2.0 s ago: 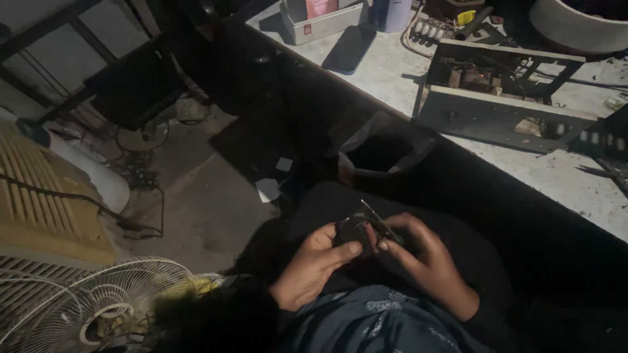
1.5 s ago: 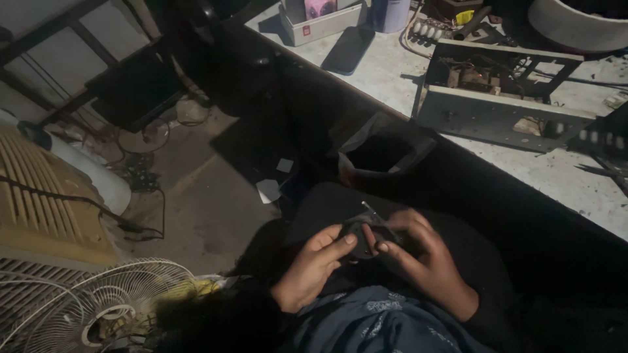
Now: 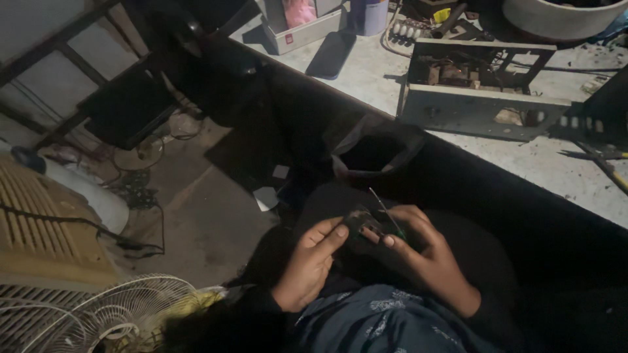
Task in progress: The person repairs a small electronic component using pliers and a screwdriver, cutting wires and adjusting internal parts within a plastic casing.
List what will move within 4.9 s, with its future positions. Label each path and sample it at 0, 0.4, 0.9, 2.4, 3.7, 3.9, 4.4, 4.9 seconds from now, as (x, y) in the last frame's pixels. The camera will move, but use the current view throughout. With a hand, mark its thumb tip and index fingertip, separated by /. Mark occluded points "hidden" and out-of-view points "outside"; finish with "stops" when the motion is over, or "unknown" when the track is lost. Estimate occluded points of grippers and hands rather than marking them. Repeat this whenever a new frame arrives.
small black round meter component: (362, 229) (360, 221) (364, 229) (322, 217) (316, 211) (314, 211) (314, 209) (318, 197)
small green-handled screwdriver: (391, 219) (388, 218) (387, 219) (352, 208) (354, 215) stops
left hand: (341, 226)/(355, 221) (338, 215)/(353, 213) (341, 212)/(358, 215) (323, 223)/(332, 212) (318, 197)/(324, 192) (315, 196)/(323, 191) (319, 195)/(324, 190) (317, 191)/(326, 189)
right hand: (388, 243)/(385, 218) (386, 240)/(383, 219) (390, 243)/(388, 222) (352, 248)/(358, 210) (358, 240)/(350, 218) (357, 239)/(350, 217) stops

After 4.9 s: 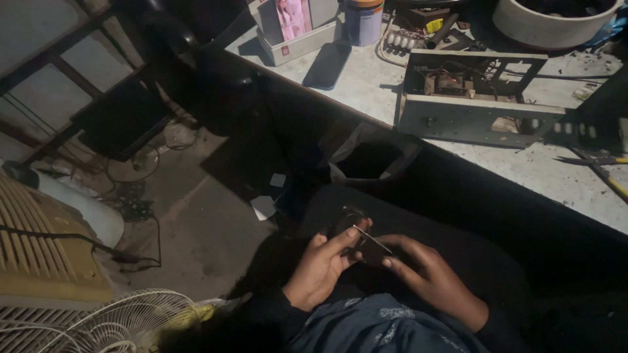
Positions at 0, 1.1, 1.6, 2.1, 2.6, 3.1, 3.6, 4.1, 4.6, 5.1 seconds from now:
small black round meter component: (351, 231) (374, 244) (378, 216) (371, 206) (363, 188) (322, 166) (329, 165) (357, 151) (446, 115) (476, 151)
small green-handled screwdriver: (382, 246) (393, 225) (402, 209) (388, 195) (387, 180) (390, 180) (401, 179) (427, 174) (492, 180) (567, 165)
left hand: (353, 229)/(358, 223) (360, 229)/(377, 237) (377, 234)/(372, 211) (373, 230)/(369, 187) (366, 211)/(353, 142) (291, 146)/(338, 136) (292, 137)/(336, 145) (313, 116)/(358, 130) (432, 72)/(411, 84) (449, 125)/(447, 122)
right hand: (388, 265)/(378, 246) (391, 253)/(392, 231) (403, 229)/(401, 218) (392, 210)/(384, 203) (395, 196)/(379, 188) (407, 202)/(388, 182) (422, 198)/(398, 182) (452, 192)/(419, 177) (530, 203)/(477, 177) (596, 200)/(564, 142)

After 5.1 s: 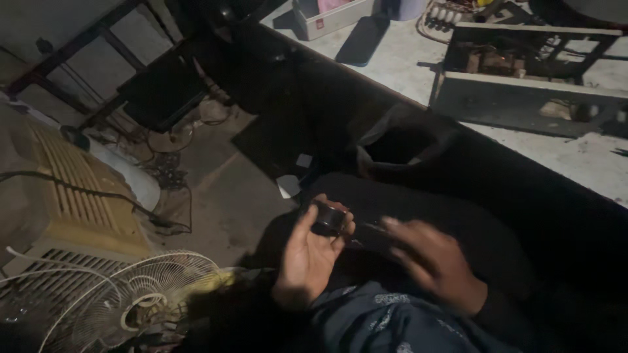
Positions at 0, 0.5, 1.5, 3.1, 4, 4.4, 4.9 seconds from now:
small black round meter component: (331, 220) (363, 246) (358, 233) hidden hidden (605, 188) (612, 197)
small green-handled screwdriver: (383, 231) (364, 252) (376, 243) hidden hidden hidden hidden
left hand: (311, 207)/(325, 198) (354, 248)/(350, 236) (358, 238)/(362, 217) (363, 226)/(358, 231) (373, 216)/(368, 228) (366, 238)/(358, 252) (369, 228)/(372, 230)
right hand: (395, 253)/(382, 219) (362, 269)/(364, 232) (381, 253)/(375, 239) (553, 214)/(561, 198) (592, 194)/(595, 187) (593, 193)/(594, 190) (600, 191)/(602, 191)

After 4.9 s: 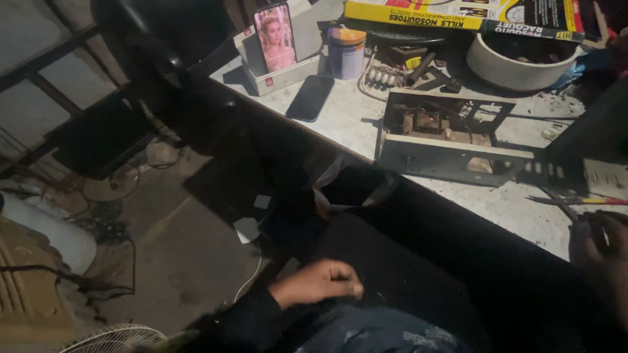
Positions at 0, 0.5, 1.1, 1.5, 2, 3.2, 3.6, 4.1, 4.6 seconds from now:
small black round meter component: (592, 235) (602, 247) (614, 251) (609, 247) (573, 247) hidden hidden hidden hidden
open grey casing with transformer inside: (448, 139) (448, 139) (446, 145) (444, 146) (443, 151) (441, 162) (443, 160) stops
left hand: (359, 291)/(360, 291) (361, 226)/(353, 185) (411, 172)/(396, 146) (421, 176)/(414, 154) (411, 192)/(406, 178) (377, 172)/(369, 148) (378, 172)/(376, 160) (383, 177)/(381, 168) (379, 175)/(384, 163)
right hand: (580, 229)/(580, 229) (600, 240)/(611, 248) (599, 246)/(612, 246) (589, 246)/(603, 243) (562, 243)/(569, 233) (458, 207)/(462, 203) (462, 215)/(470, 201) (472, 240)/(477, 212) (468, 247)/(471, 221)

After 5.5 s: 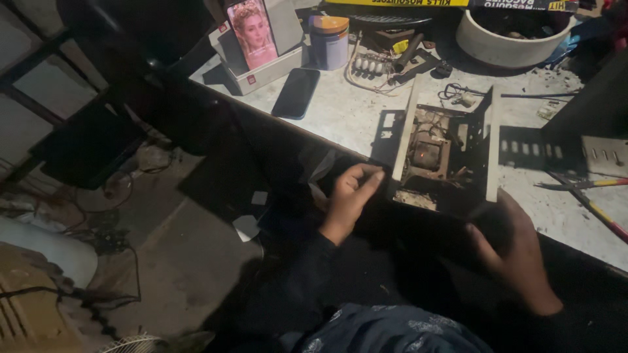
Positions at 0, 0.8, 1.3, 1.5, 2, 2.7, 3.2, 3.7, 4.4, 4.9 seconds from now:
open grey casing with transformer inside: (444, 152) (432, 171) (412, 178) (416, 178) (434, 178) (442, 174) (433, 165) (434, 168) (447, 168) (454, 163)
red and yellow handled cutting pliers: (571, 186) (571, 186) (571, 186) (571, 186) (571, 186) (571, 186) (571, 186) (560, 224) (584, 251) hidden
left hand: (379, 177)/(383, 172) (377, 215)/(364, 191) (395, 234)/(399, 222) (396, 236)/(397, 222) (393, 231)/(383, 186) (403, 210)/(387, 159) (391, 184)/(382, 153) (395, 181)/(390, 152) (400, 181)/(392, 154) (405, 177)/(395, 145)
right hand: (471, 232)/(496, 191) (466, 248)/(490, 220) (459, 249)/(481, 215) (466, 256)/(492, 207) (618, 226)/outside (624, 229)/(612, 204) (589, 227)/(607, 196) (555, 251)/(579, 203) (606, 275)/(582, 226) (594, 271)/(592, 233)

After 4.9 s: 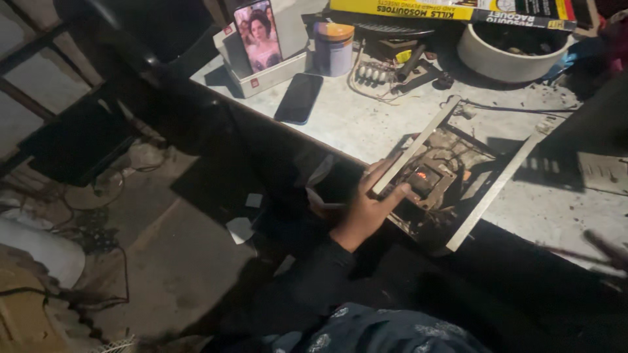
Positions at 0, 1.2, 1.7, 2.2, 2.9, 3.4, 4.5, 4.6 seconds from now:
open grey casing with transformer inside: (451, 176) (448, 199) (442, 203) (424, 208) (425, 206) (426, 209) (417, 194) (418, 194)
red and yellow handled cutting pliers: hidden (469, 306) (471, 303) (453, 264) (430, 240) (425, 244) (470, 312) (480, 313)
left hand: (407, 188)/(397, 159) (399, 189)/(398, 170) (397, 195)/(395, 174) (382, 191)/(383, 170) (392, 223)/(392, 198) (389, 227)/(386, 204) (371, 177)/(372, 163) (372, 177)/(373, 164)
right hand: (572, 276)/(571, 241) (464, 313)/(441, 324) (470, 316)/(448, 322) (450, 300)/(473, 298) (422, 285)/(448, 295) (417, 301)/(433, 292) (487, 339)/(515, 302) (492, 339)/(509, 300)

